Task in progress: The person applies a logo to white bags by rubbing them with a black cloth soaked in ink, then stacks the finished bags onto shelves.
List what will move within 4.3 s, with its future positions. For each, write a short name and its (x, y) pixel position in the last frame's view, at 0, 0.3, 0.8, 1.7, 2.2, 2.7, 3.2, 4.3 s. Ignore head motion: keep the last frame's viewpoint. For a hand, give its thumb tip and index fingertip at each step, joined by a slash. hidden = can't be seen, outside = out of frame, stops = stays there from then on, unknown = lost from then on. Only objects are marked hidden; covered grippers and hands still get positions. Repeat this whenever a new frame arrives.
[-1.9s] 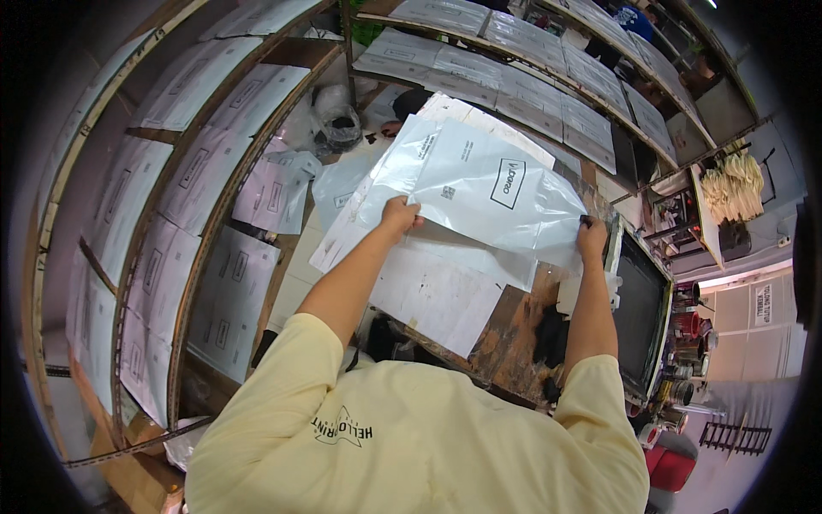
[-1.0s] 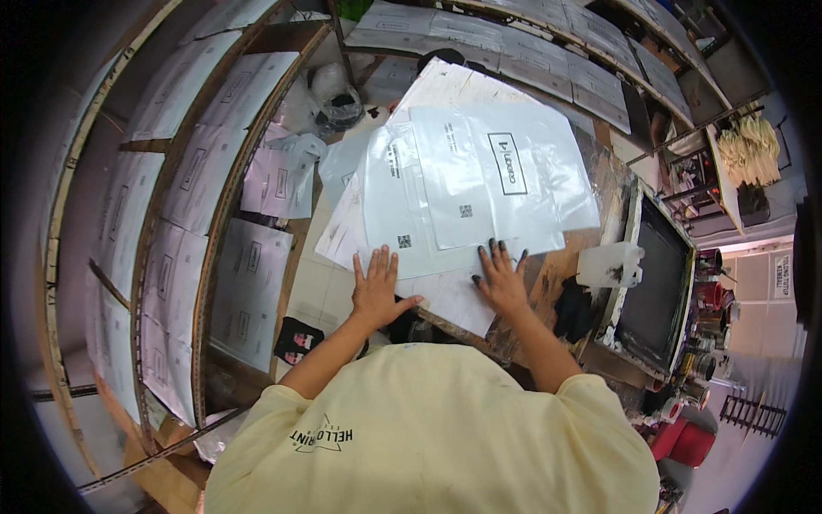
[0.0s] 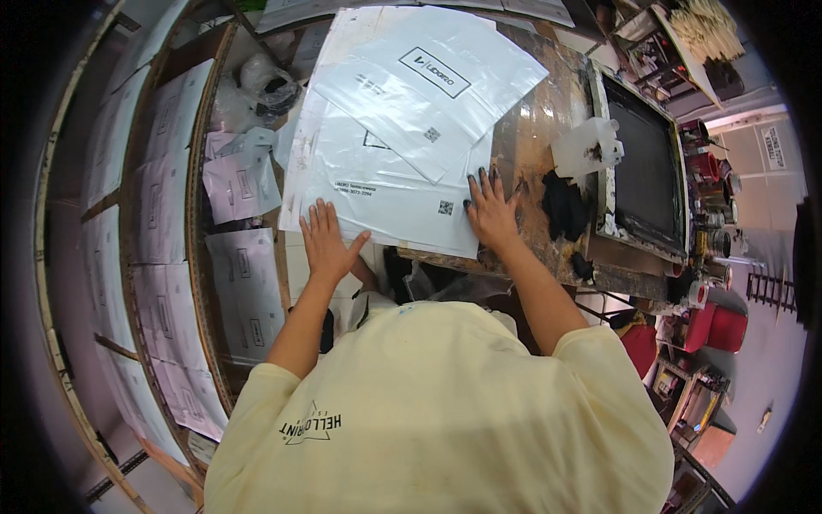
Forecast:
white plastic bag with printed logo: (381, 164) (385, 172) (399, 176) stops
small black cloth: (582, 267) (582, 267) (582, 267) (576, 261) (575, 259) (411, 213) (382, 214) (381, 213)
left hand: (367, 233)/(326, 203) (399, 281)/(364, 238) (369, 236)/(344, 196) (374, 236)/(343, 183) (384, 245)/(348, 183) (377, 235)/(345, 175) (377, 241)/(347, 180) (373, 245)/(344, 179)
right hand: (470, 207)/(474, 178) (486, 170)/(485, 152) (472, 257)/(473, 235) (572, 266)/(582, 256) (576, 262)/(582, 253) (422, 222)/(419, 210) (395, 232)/(384, 219) (390, 229)/(385, 221)

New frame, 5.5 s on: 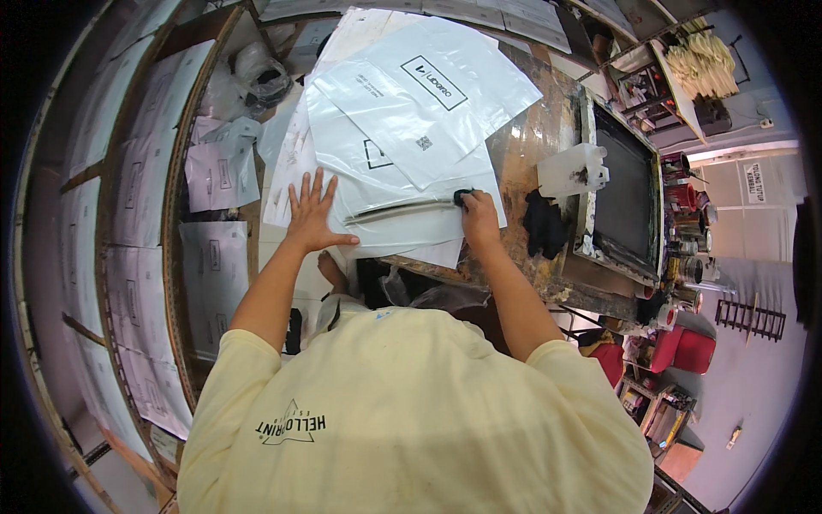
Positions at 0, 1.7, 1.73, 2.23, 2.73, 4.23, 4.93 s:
small black cloth: (462, 197) (485, 193) (482, 192) (386, 202) (426, 199) (458, 211) (445, 192)
right hand: (471, 208)/(468, 199) (484, 202)/(485, 192) (483, 201)/(483, 191) (380, 218)/(374, 211) (422, 218)/(416, 205) (452, 226)/(450, 212) (450, 206)/(445, 190)

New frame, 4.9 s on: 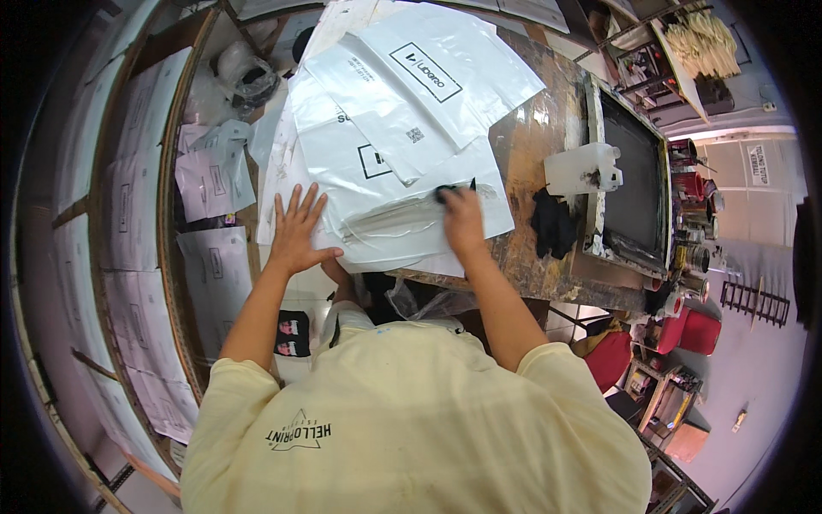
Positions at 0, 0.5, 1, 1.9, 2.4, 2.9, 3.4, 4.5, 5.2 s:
small black cloth: (447, 193) (473, 185) (371, 212) (442, 198) (459, 202) (428, 205) (451, 302) hidden hidden
black cloth scrap: hidden hidden hidden hidden hidden hidden hidden (602, 238) (590, 283)
right hand: (453, 207)/(448, 191) (475, 197)/(471, 183) (359, 233)/(349, 222) (467, 195)/(464, 186) (482, 207)/(490, 186) (444, 216)/(433, 198) (456, 309)/(454, 293) (603, 229)/(601, 223) (588, 263)/(591, 252)

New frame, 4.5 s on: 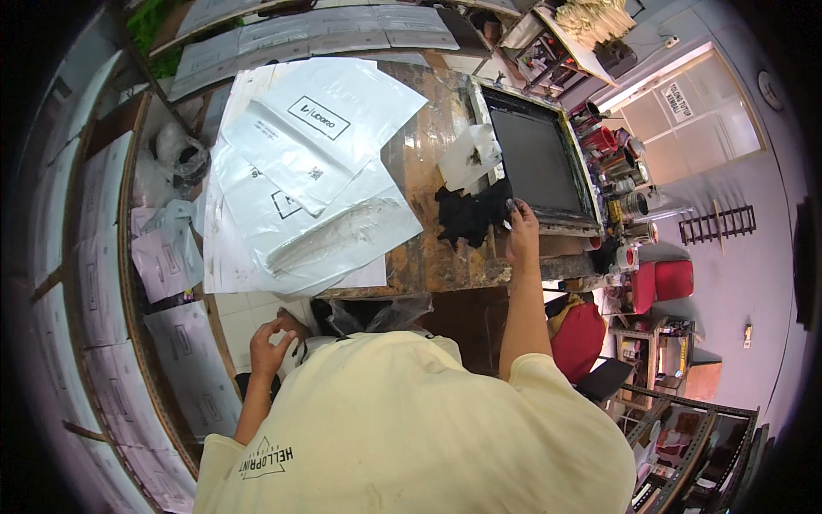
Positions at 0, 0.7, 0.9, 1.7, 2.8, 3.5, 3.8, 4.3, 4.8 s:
black cloth scrap: (493, 203) (496, 248) (474, 278) (482, 269) stops
black cloth rag: hidden hidden hidden (490, 188) (489, 129) (482, 122) (482, 121) (509, 137) (486, 166)
translucent plastic jug: (469, 157) (469, 157) (469, 157) (469, 157) (469, 157) (462, 159) (460, 162) (457, 149) (445, 146)
left hand: (294, 334)/(280, 320) (292, 332)/(280, 322) (294, 333)/(281, 322) (264, 370)/(260, 375) (279, 366)/(281, 378) (271, 357)/(274, 369) (280, 364)/(286, 377) (272, 378)/(282, 389) (274, 370)/(279, 374)
right hand: (510, 204)/(507, 200) (505, 239)/(507, 229) (487, 256)/(500, 239) (511, 201)/(510, 194) (502, 133)/(498, 118) (477, 141)/(489, 119) (469, 146)/(490, 116) (496, 132)/(502, 136) (474, 150)/(464, 150)

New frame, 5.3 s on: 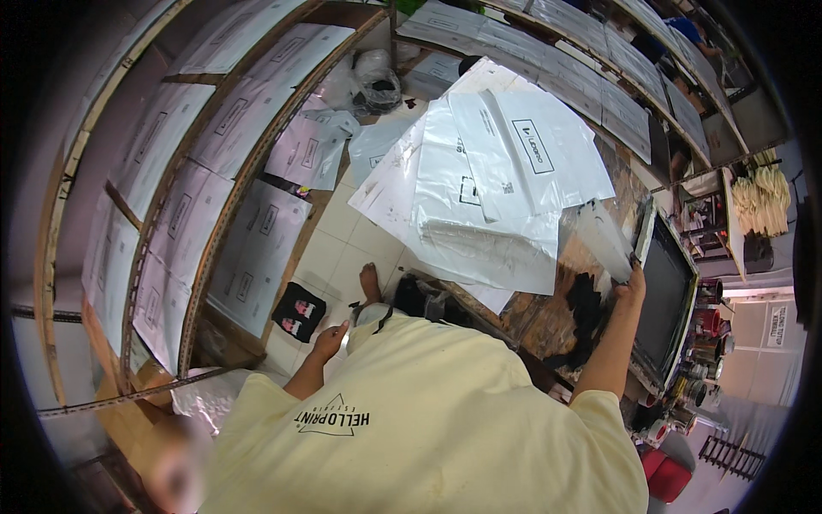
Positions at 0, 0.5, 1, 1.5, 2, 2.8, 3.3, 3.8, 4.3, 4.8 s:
black cloth rag: (635, 266) (645, 236) (659, 233) (453, 245) (437, 226) (524, 251) (486, 251) (456, 252) (443, 258) (477, 271)
left hand: (348, 322)/(344, 331) (350, 300)/(344, 299) (418, 255)/(411, 218) (422, 260)/(421, 210) stops
right hand: (639, 258)/(631, 258) (635, 238)/(661, 233) (662, 242)/(669, 239) (460, 256)/(464, 239) (438, 244)/(432, 229) (515, 262)/(519, 243) (487, 268)/(485, 251) (463, 273)/(457, 254) (454, 276)/(448, 258) (480, 286)/(480, 266)

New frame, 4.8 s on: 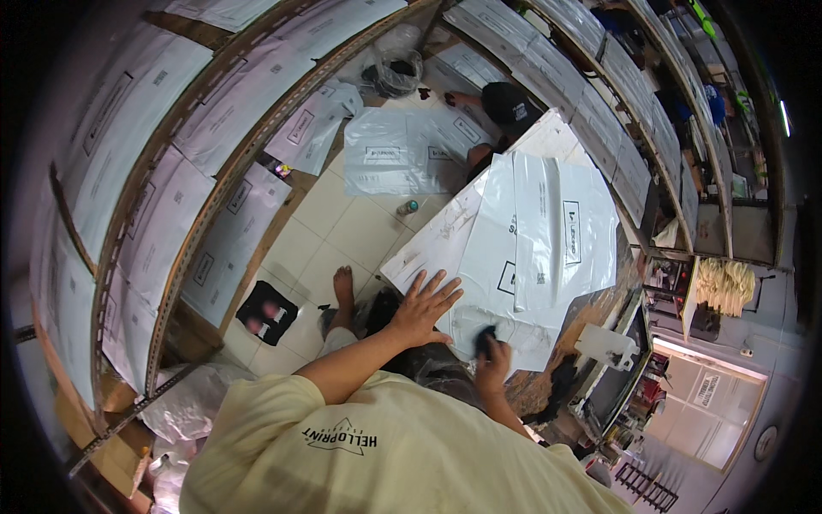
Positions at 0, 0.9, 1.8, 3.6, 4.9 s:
black cloth rag: (485, 341) (523, 351) stops
right hand: (485, 354)/(490, 339) (519, 355)/(528, 346) stops

